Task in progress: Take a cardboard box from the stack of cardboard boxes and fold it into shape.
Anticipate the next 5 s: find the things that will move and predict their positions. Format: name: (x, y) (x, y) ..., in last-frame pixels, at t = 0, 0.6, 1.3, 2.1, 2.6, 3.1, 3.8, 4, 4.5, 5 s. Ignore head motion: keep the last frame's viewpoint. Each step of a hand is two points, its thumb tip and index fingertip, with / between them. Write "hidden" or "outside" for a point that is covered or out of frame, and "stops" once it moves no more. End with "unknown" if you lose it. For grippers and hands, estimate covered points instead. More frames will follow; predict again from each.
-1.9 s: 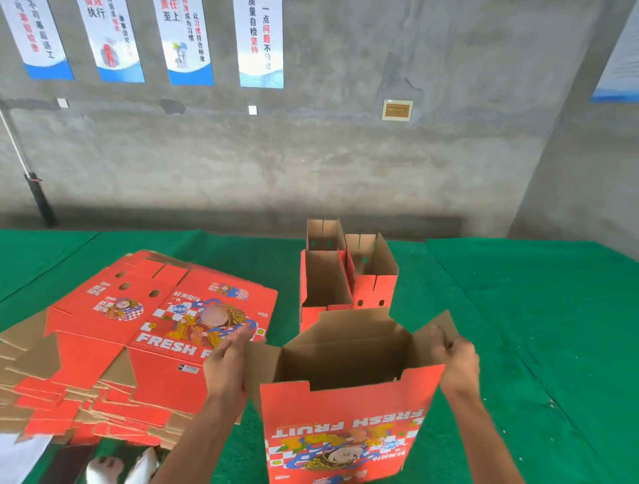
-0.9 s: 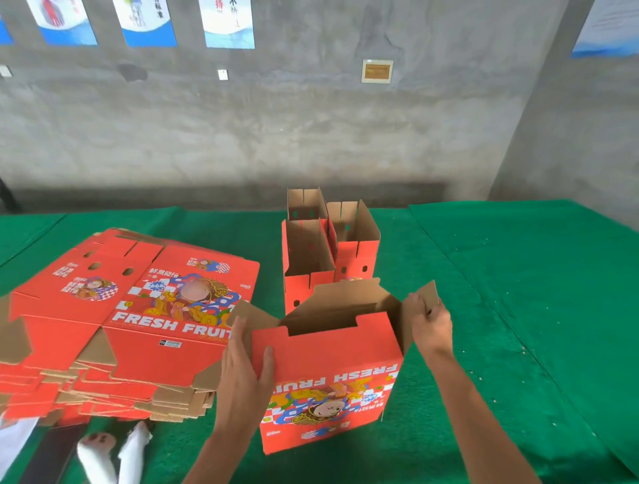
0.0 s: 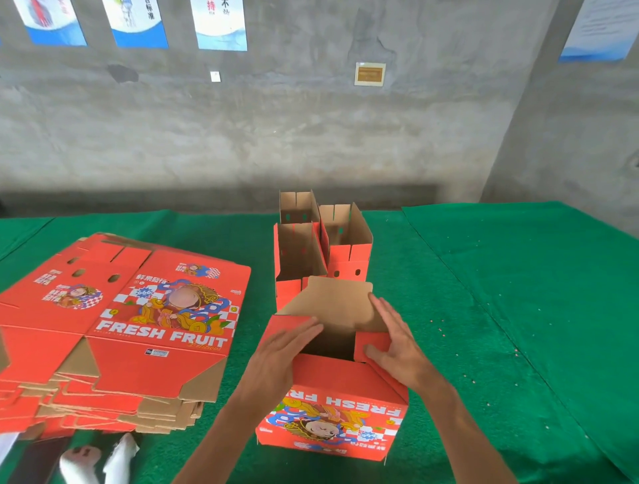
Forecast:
red fruit carton: (332, 384) (332, 388) (329, 391) (313, 380) (307, 367) (336, 361) (263, 372) (241, 376) (227, 368) (253, 364)
left hand: (281, 356)/(316, 320) (307, 327)/(299, 297) (325, 348)/(303, 311) (291, 324)/(273, 307) (263, 326)/(247, 311) (289, 327)/(293, 321) (248, 333)/(234, 318) (226, 335)/(215, 323) (212, 337)/(193, 322) (244, 300)/(212, 287)
right hand: (366, 350)/(372, 296) (365, 347)/(368, 311) (352, 353)/(365, 326) (378, 357)/(378, 393) (358, 327)/(356, 340) (332, 356)/(324, 328) (261, 378)/(248, 350) (241, 383)/(230, 358) (227, 382)/(222, 362) (240, 383)/(246, 342)

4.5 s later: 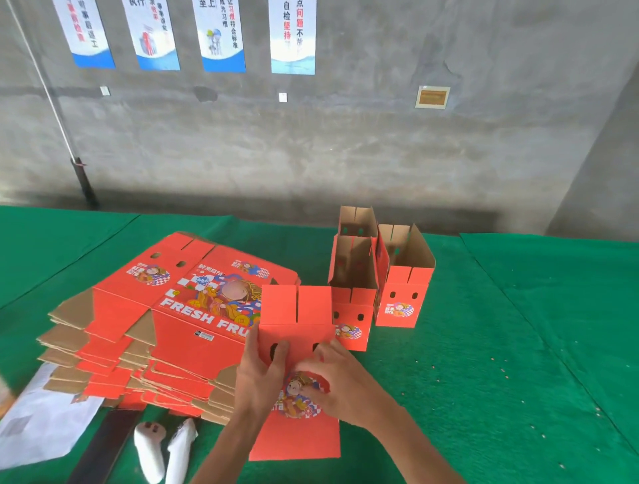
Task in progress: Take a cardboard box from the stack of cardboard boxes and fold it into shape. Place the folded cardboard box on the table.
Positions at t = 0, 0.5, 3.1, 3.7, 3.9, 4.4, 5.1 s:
red fruit carton: (296, 373) (319, 372) (332, 337) (337, 333) (350, 329) (383, 308) (416, 308)
red fruit carton: (357, 222) (357, 222) (369, 238) stops
left hand: (284, 341)/(267, 324) (312, 310)/(283, 293) (359, 253)/(345, 260) (310, 301)/(310, 298) (324, 320)/(330, 308) (359, 313)/(366, 287) (401, 305)/(396, 283)
right hand: (296, 387)/(292, 366) (308, 390)/(313, 351) (324, 369)/(317, 324) (361, 423)/(334, 371) (364, 437)/(341, 380) (388, 374)/(372, 333) (427, 366)/(410, 334)

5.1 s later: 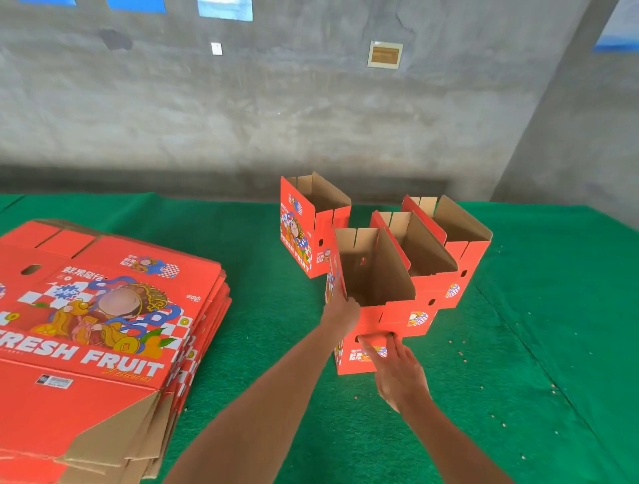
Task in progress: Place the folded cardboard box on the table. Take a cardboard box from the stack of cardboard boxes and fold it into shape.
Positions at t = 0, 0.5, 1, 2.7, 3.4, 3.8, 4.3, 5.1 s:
red fruit carton: (367, 304) (387, 320) stops
red fruit carton: (70, 324) (70, 324) (67, 331) (205, 293) (250, 382) (322, 415) (344, 438) (361, 448)
left hand: (350, 301)/(343, 271) (221, 306)/(222, 294) outside (58, 206)/(37, 213) (287, 234)/(222, 300) (435, 314)/(459, 315) (422, 389)/(365, 392) (357, 464)/(333, 372)
right hand: (382, 369)/(362, 332) (239, 350)/(237, 328) (125, 400)/(142, 381) (392, 223)/(419, 190) (386, 276)/(373, 249) unknown

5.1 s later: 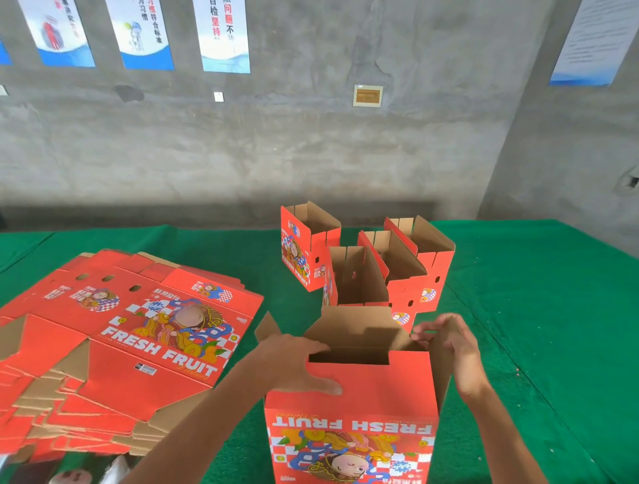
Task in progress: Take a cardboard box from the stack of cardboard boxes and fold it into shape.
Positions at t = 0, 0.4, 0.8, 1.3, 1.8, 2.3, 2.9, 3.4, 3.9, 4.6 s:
red fruit carton: (351, 404) (366, 403) (367, 400) (368, 411) (365, 419) (336, 420) (314, 414) (286, 410) (251, 405) (270, 341)
left hand: (342, 389)/(327, 344) (355, 366)/(347, 336) (353, 365)/(322, 307) (320, 340)/(320, 328) (354, 371)/(329, 335) (317, 353)/(274, 325) (286, 344)/(264, 343) (244, 353)/(230, 372) (226, 350)/(254, 380) (276, 360)/(265, 339)
right hand: (439, 335)/(433, 330) (420, 329)/(408, 320) (393, 366)/(401, 321) (394, 353)/(388, 355) (369, 373)/(381, 338) (400, 353)/(402, 390) (379, 346)/(388, 396) (344, 333)/(362, 368) (268, 341)/(265, 328) (297, 358)/(283, 338)

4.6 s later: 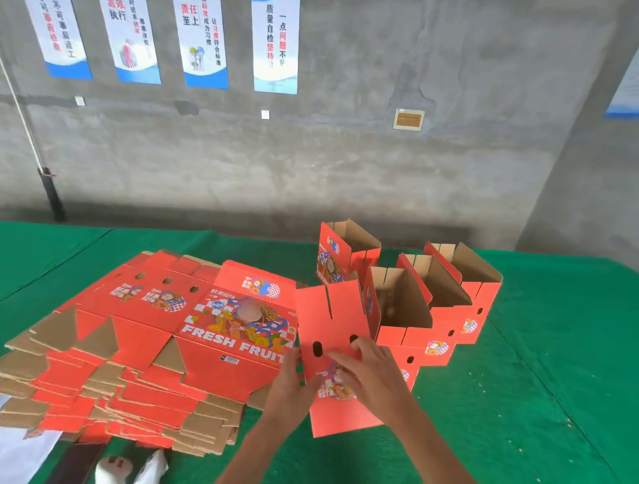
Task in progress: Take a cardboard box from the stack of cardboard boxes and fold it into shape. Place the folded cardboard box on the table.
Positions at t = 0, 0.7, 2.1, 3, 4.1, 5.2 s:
red fruit carton: (337, 357) (349, 322) (355, 298) stops
red fruit carton: (190, 324) (190, 324) (196, 318) (247, 311) (386, 410) (357, 435)
left hand: (321, 375)/(312, 353) (296, 353)/(279, 322) (277, 339)/(262, 316) (189, 341)/(190, 335) (274, 326)/(278, 316) (304, 394)/(271, 328)
right hand: (342, 377)/(329, 354) (356, 392)/(342, 354) (352, 349)/(353, 348) (332, 345)/(328, 320) (452, 358)/(451, 369) (440, 376)/(413, 366)

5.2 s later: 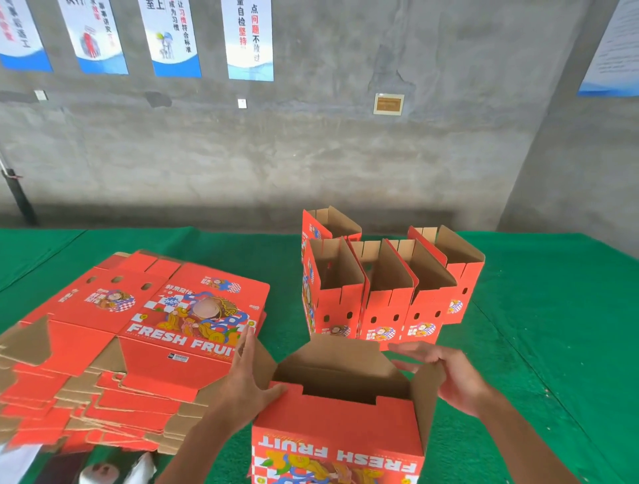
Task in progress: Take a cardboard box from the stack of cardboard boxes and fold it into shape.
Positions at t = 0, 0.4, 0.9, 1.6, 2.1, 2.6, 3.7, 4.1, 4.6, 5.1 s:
red fruit carton: (339, 424) (345, 429) (344, 441) (339, 456) (336, 457) (330, 452) (325, 413) (339, 388) (342, 392) (343, 365)
left hand: (288, 387)/(251, 323) (305, 397)/(320, 349) (299, 391)/(306, 357) (326, 399)/(305, 376) (353, 432)/(337, 381) (365, 402)/(356, 374) (315, 330)/(313, 363) (326, 326)/(314, 325) (339, 367)/(328, 346) (327, 390)/(306, 338)
right hand: (422, 359)/(396, 352) (379, 358)/(361, 339) (373, 390)/(371, 377) (366, 389)/(378, 371) (416, 400)/(403, 457) (404, 401)/(402, 444) (371, 356)/(368, 360) (329, 382)/(316, 346) (368, 431)/(344, 408) (361, 453)/(347, 419)

